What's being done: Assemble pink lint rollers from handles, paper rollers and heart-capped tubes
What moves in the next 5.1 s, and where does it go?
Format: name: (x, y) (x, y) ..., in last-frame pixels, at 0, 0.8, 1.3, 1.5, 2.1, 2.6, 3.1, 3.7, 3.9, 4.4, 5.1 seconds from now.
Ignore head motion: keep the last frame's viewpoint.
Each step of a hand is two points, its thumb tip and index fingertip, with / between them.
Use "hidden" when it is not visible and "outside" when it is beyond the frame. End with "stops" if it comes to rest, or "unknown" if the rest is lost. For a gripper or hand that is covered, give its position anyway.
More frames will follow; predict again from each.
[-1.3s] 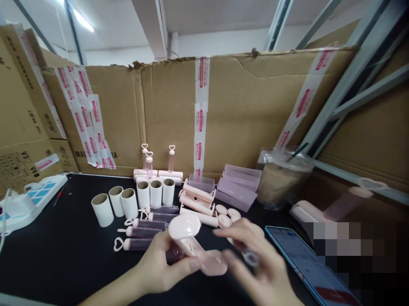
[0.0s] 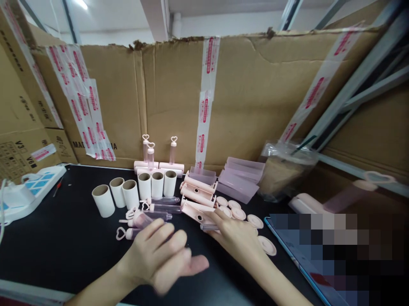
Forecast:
clear-handled screwdriver: (212, 227) (210, 229) (208, 240) (200, 254) (215, 246) stops
purple heart-capped handle: (144, 222) (147, 250) (146, 259) (133, 250) stops
pink roller holder: (172, 169) (172, 169) (172, 169) (172, 169) (172, 169) (170, 168) (177, 149) (192, 205) (195, 217) (199, 258) (190, 250)
purple heart-capped handle: (173, 152) (173, 152) (173, 152) (173, 152) (173, 152) (173, 151) (199, 133) (227, 242) (183, 264) (156, 278) (149, 271)
translucent purple roller cover: hidden hidden hidden hidden hidden hidden (171, 153) (192, 198) (202, 210) (218, 261) (215, 159)
left hand: (186, 256)/(181, 251) (158, 253)/(175, 242) (163, 272)/(176, 238) (179, 238)/(176, 231) (185, 233)/(161, 224) (182, 276)/(149, 245) (168, 214)/(162, 208) (171, 209)/(180, 207) (183, 231)/(191, 211) (199, 278)/(203, 229) (190, 258)/(192, 235)
right hand: (213, 225)/(207, 216) (219, 223)/(204, 215) (218, 250)/(201, 240) (212, 255)/(194, 245) (186, 174)/(182, 170) (170, 157)/(171, 154) (183, 142)/(188, 138) (205, 223)/(203, 219) (198, 248)/(183, 250) (209, 256)/(197, 202) (219, 163)/(221, 153)

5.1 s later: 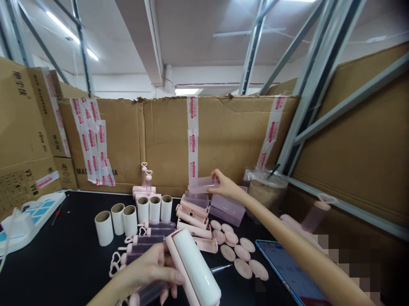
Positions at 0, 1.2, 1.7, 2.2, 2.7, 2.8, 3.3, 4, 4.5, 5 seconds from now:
pink roller holder: (185, 274) (177, 238) (182, 258) (190, 275) hidden hidden hidden (195, 282) (190, 243) (199, 209)
purple heart-capped handle: (148, 293) (173, 265) (184, 272) hidden hidden hidden hidden hidden (191, 269) (184, 232)
white paper roll: (197, 266) (179, 226) (181, 244) (170, 273) (177, 277) (177, 277) (179, 280) (173, 274) (144, 233) (150, 235)
left hand: (184, 278)/(186, 257) (172, 237)/(173, 228) (167, 239)/(167, 237) (189, 284)/(186, 261) (189, 298)/(186, 271) (190, 298)/(187, 270) (187, 302)/(187, 270) (192, 256)/(192, 255) (150, 209)/(148, 202) (157, 225)/(150, 211)
right hand: (208, 188)/(209, 179) (197, 231)/(192, 222) (201, 248)/(197, 239) (189, 269)/(187, 261) (197, 288)/(192, 269) (197, 288)/(192, 269) (195, 291)/(192, 278) (199, 262)/(195, 261) (209, 237)/(204, 237) (216, 214)/(213, 215)

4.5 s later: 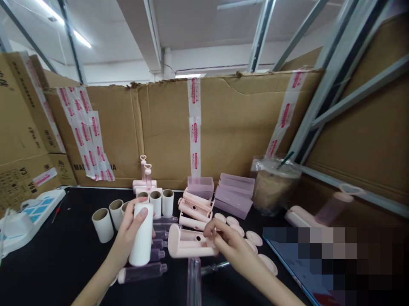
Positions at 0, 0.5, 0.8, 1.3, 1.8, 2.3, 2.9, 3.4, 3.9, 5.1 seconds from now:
pink roller holder: (193, 244) (203, 205) (197, 213) (198, 219) stops
purple heart-capped handle: (194, 282) (186, 233) (183, 237) (187, 254) stops
white paper roll: (141, 234) (149, 235) (158, 230) (168, 241) (175, 252) (166, 243) (165, 245) (175, 233) (178, 235) (91, 218)
round pink end cap: hidden hidden (171, 225) (182, 240) (191, 253) (235, 224) (237, 228) (238, 233) stops
round pink end cap: hidden hidden hidden hidden hidden hidden (174, 273) (198, 237) (202, 238) (237, 220)
left hand: (147, 207)/(146, 199) (156, 224)/(149, 209) (164, 234)/(163, 215) (170, 246)/(179, 231) (172, 258)/(187, 246) (172, 247)/(166, 224) (157, 224)/(158, 213) (165, 230)/(163, 218) (169, 235)/(165, 222) (90, 221)/(76, 199)
right hand: (214, 235)/(208, 235) (222, 209)/(218, 210) (213, 211)/(210, 213) (191, 244)/(184, 227) (195, 263)/(186, 246) (233, 221)/(232, 218) (221, 212)/(216, 209) (195, 240)/(190, 228) (198, 243)/(194, 229) (235, 219)/(238, 221)

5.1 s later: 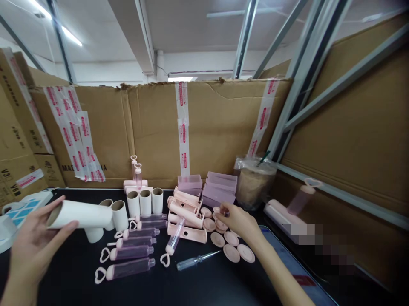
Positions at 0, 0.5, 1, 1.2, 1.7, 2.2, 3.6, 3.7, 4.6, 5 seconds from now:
clear-handled screwdriver: (197, 259) (197, 259) (197, 259) (197, 259) (192, 262) (239, 256) (217, 238) (216, 237) (207, 231) (202, 230)
pink roller holder: (186, 214) (186, 214) (186, 214) (186, 214) (187, 216) (186, 212) (180, 240) (178, 242) (177, 253) (174, 250)
purple heart-capped handle: (174, 240) (174, 240) (174, 240) (174, 240) (176, 225) (163, 224) (159, 237) (159, 239) (155, 247) (151, 244)
white paper roll: (80, 215) (71, 235) (77, 238) stops
left hand: (78, 218)/(64, 197) (76, 234)/(53, 208) (83, 233)/(50, 214) (152, 232)/(152, 226) (181, 230)/(179, 225) (173, 232)/(168, 215) (169, 244)/(175, 221) (172, 242)/(175, 223) (171, 255)/(175, 246) (172, 253)/(170, 248)
right hand: (219, 212)/(222, 214) (224, 219)/(223, 222) (224, 220)/(224, 223) (220, 219)/(224, 224) (202, 266)/(196, 259) (225, 257)/(234, 257) (211, 237)/(206, 236) (211, 236)/(206, 236) (205, 227)/(200, 228) (202, 227)/(198, 226)

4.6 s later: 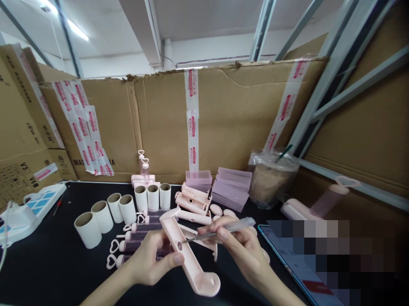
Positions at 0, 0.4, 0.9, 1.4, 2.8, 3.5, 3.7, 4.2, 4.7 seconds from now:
clear-handled screwdriver: (219, 231) (213, 230) (215, 231) (218, 232) (217, 224) (192, 291) (179, 293) (192, 240) (232, 201)
purple heart-capped handle: (129, 269) (129, 269) (129, 269) (129, 269) (129, 269) (129, 269) (133, 296) (143, 264) hidden
pink roller holder: (187, 253) (184, 251) (184, 251) (184, 243) (183, 238) (162, 213) (166, 216) (170, 220) (199, 193)
purple heart-capped handle: (164, 247) (161, 245) (161, 245) (161, 243) (160, 241) (142, 226) (146, 227) (151, 230) (146, 261)
left hand: (180, 254)/(184, 245) (181, 252)/(179, 246) (182, 251)/(179, 245) (184, 247)/(180, 244) (185, 247)/(185, 230) (162, 212)/(162, 208) (165, 216)/(163, 208) (173, 225)/(170, 218) (154, 267)/(166, 260)
right hand: (217, 228)/(212, 228) (213, 227)/(209, 226) (213, 229)/(210, 229) (213, 231)/(208, 231) (218, 221)/(213, 220) outside/(155, 300) (154, 305)/(162, 293) (177, 246)/(180, 224) (211, 201)/(207, 198)

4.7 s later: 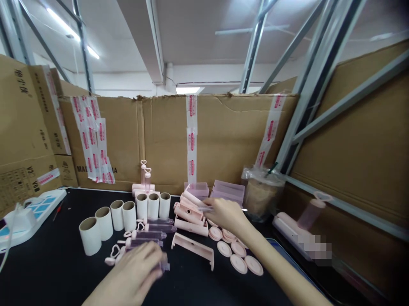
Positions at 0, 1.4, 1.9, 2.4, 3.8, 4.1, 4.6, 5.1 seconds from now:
clear-handled screwdriver: (227, 210) hidden hidden (248, 226) stops
pink lint roller with heart handle: (147, 186) (147, 186) (147, 186) (147, 185) (183, 243) (190, 265) (171, 228) (167, 222)
translucent purple roller cover: hidden hidden hidden hidden (192, 242) (200, 265) (223, 186) (196, 180)
left hand: (156, 269)/(166, 263) (153, 252)/(156, 243) (158, 219)/(156, 223) (155, 215)/(152, 223) (181, 249)/(178, 252) (184, 269)/(186, 240) (165, 226)/(166, 224) (162, 219)/(162, 222)
right hand: (208, 209)/(204, 206) (249, 221)/(243, 224) (225, 208)/(219, 209) (149, 179)/(148, 177) (203, 235)/(198, 223) (197, 249)/(193, 211) (232, 177)/(218, 170) (204, 184)/(207, 178)

